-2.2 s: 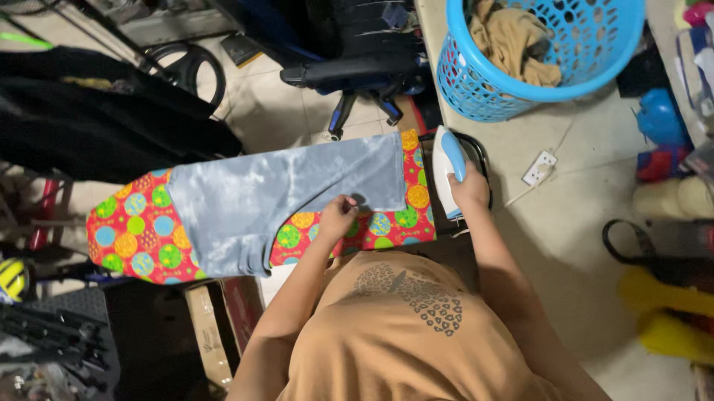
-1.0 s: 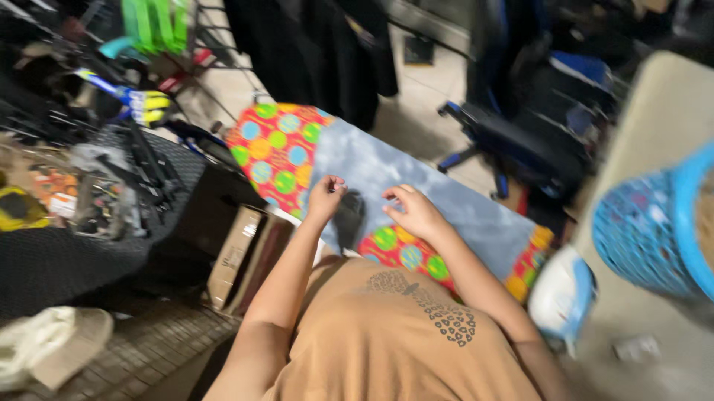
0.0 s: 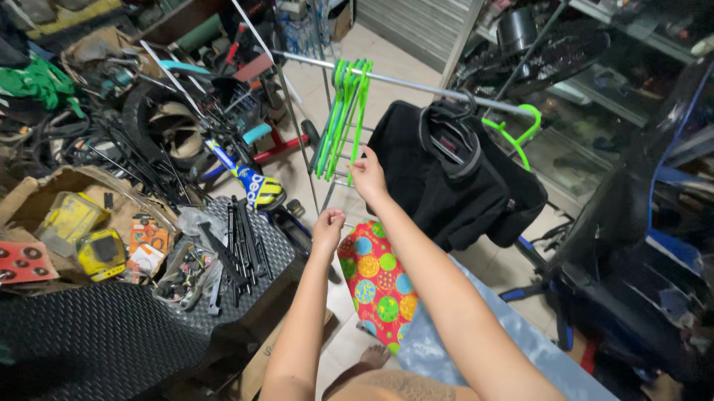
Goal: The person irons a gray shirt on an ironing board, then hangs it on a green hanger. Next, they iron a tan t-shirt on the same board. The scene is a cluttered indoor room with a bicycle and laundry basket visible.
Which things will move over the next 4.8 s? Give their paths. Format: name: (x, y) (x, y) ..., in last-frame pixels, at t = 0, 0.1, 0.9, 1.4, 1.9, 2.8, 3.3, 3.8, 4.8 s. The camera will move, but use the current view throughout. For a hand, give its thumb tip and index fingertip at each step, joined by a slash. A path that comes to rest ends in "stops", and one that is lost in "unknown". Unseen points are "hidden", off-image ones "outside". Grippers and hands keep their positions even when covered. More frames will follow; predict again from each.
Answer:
gray tie-dye shirt: (502, 340) (502, 340) (502, 340) (533, 376) (542, 379) (498, 392) outside outside outside
green plastic hanger: (359, 120) (361, 122) (478, 279) (519, 302) (515, 300) outside outside outside outside
left hand: (343, 217)/(341, 215) (346, 220)/(344, 218) (431, 282)/(414, 267) (463, 321)/(460, 298) (474, 346)/(479, 321) outside outside outside outside
right hand: (350, 166)/(360, 145) (351, 167)/(359, 143) (478, 340)/(479, 325) (484, 338)/(504, 333) (488, 354)/(502, 339) outside outside outside outside

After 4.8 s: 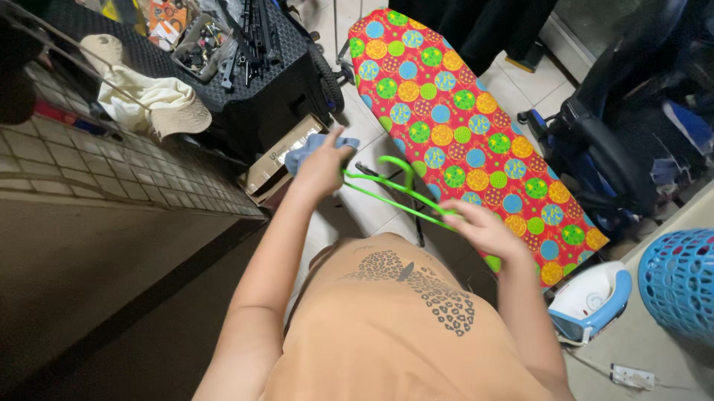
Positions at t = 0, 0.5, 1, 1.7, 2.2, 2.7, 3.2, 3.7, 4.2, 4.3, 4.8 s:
gray tie-dye shirt: (312, 154) (352, 176) (360, 189) (346, 186) (354, 192) (364, 186) (361, 190) (364, 193) (366, 191) (368, 191) (377, 189)
green plastic hanger: (396, 192) (397, 174) (412, 143) (351, 158) (368, 167) (372, 173) (375, 177) (379, 174) (384, 176) (387, 175) (400, 175)
left hand: (335, 173)/(354, 152) (343, 161)/(339, 149) (350, 168)/(343, 166) (294, 179)/(288, 177) (309, 177)/(304, 176) (304, 173)/(299, 171) (308, 171)/(302, 168) (318, 170)/(312, 168) (317, 165)/(313, 163) (321, 165)/(318, 163) (331, 158)/(329, 156)
right hand: (448, 220)/(440, 209) (435, 188)/(429, 179) (383, 200)/(388, 176) (418, 185)/(414, 182) (415, 199)/(406, 195) (428, 188)/(423, 178) (427, 200)/(426, 187) (429, 189)/(429, 181) (423, 195)/(433, 187) (425, 188)/(442, 187) (428, 189)/(442, 189)

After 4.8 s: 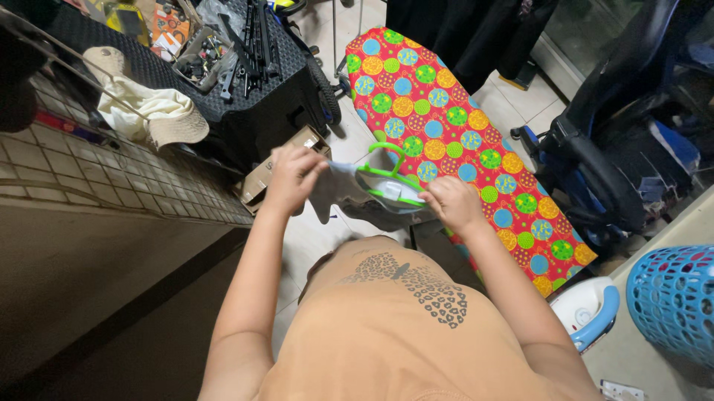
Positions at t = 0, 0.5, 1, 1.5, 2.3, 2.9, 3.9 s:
gray tie-dye shirt: (366, 195) (370, 193) (351, 163) (352, 63) (365, 30) (407, 14) outside
green plastic hanger: (390, 182) (387, 173) (366, 130) outside outside outside outside
left hand: (322, 165)/(321, 163) (305, 147)/(302, 149) (299, 89)/(306, 94) (312, 30)/(311, 28) (355, 77)/(354, 71) (397, 63)/(397, 62) (406, 20)/(409, 19)
right hand: (419, 195)/(432, 195) (428, 194)/(439, 198) (405, 178)/(396, 166) (383, 59)/(379, 49) (378, 13)/(380, 3) (446, 29)/(452, 21) outside

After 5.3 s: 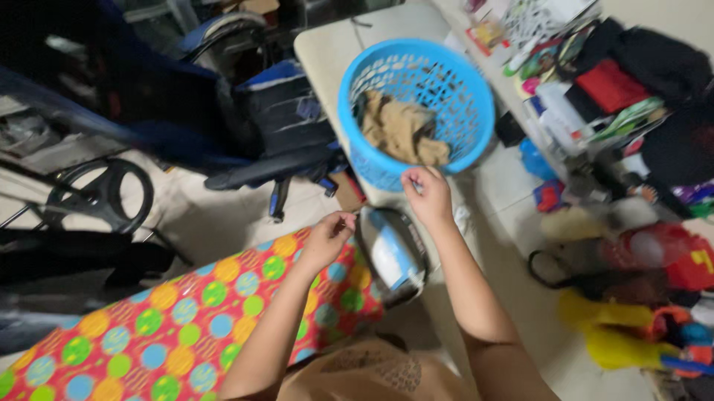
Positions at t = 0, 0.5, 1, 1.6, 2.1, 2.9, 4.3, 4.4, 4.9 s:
tan t-shirt: (402, 129) (386, 129) (412, 119) (349, 217) (190, 380) outside outside (249, 400) (265, 359)
left hand: (348, 229)/(350, 223) (381, 164)/(380, 161) (395, 181)/(379, 155) (319, 215)/(318, 211) (156, 380)/(166, 355) outside outside/(206, 398) outside/(204, 400) outside
right hand: (405, 179)/(407, 177) (393, 149)/(400, 150) (466, 105)/(438, 92) (394, 181)/(345, 169) (195, 359)/(173, 299) (202, 366)/(183, 370) outside/(246, 379) outside/(260, 389) (317, 324)/(317, 308)

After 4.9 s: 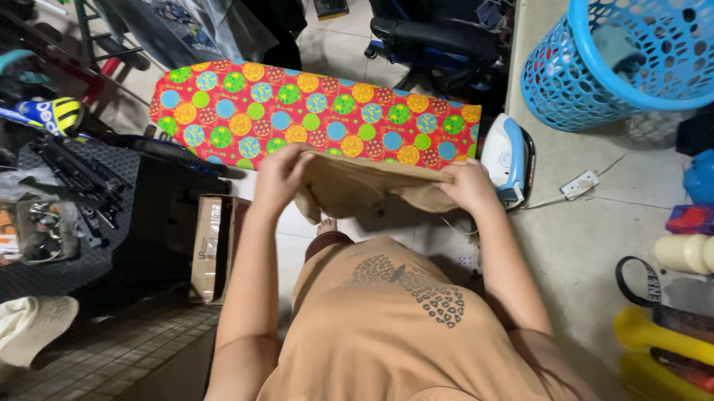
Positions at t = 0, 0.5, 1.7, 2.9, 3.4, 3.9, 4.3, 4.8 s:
white and blue iron: (504, 158) (504, 158) (504, 158) (521, 164) (408, 147) (367, 136) (357, 125) (352, 120)
tan t-shirt: (374, 184) (378, 173) (344, 150) (334, 149) stops
left hand: (312, 156)/(310, 151) (291, 142)/(290, 135) (358, 137)/(349, 112) (440, 162)/(446, 136) (341, 146)/(331, 126) (314, 144)/(303, 124) stops
right hand: (434, 186)/(441, 175) (473, 151)/(471, 145) (417, 147)/(426, 136) (525, 169)/(541, 163) (409, 143)/(413, 143) (360, 128)/(370, 133) (350, 118)/(362, 118) (346, 114)/(355, 114)

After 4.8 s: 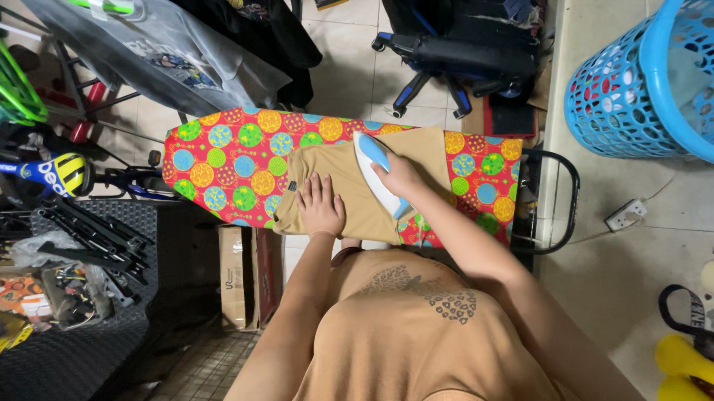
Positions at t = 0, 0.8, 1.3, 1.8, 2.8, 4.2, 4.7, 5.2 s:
white and blue iron: (380, 173) (384, 166) (399, 165) (412, 165) (448, 179) (430, 186) (403, 159) (379, 180)
left hand: (337, 196)/(326, 176) (335, 197)/(325, 174) (335, 195)/(324, 175) (335, 195)/(325, 175) (335, 195)/(325, 175) (334, 195)/(322, 175) (302, 169)/(282, 170) (288, 159)/(289, 165)
right hand: (373, 166)/(381, 161) (378, 159)/(390, 154) (394, 157)/(404, 153) (408, 156)/(421, 150) (447, 168)/(454, 169) (427, 177)/(435, 177) (396, 149)/(404, 148) (372, 170)/(378, 167)

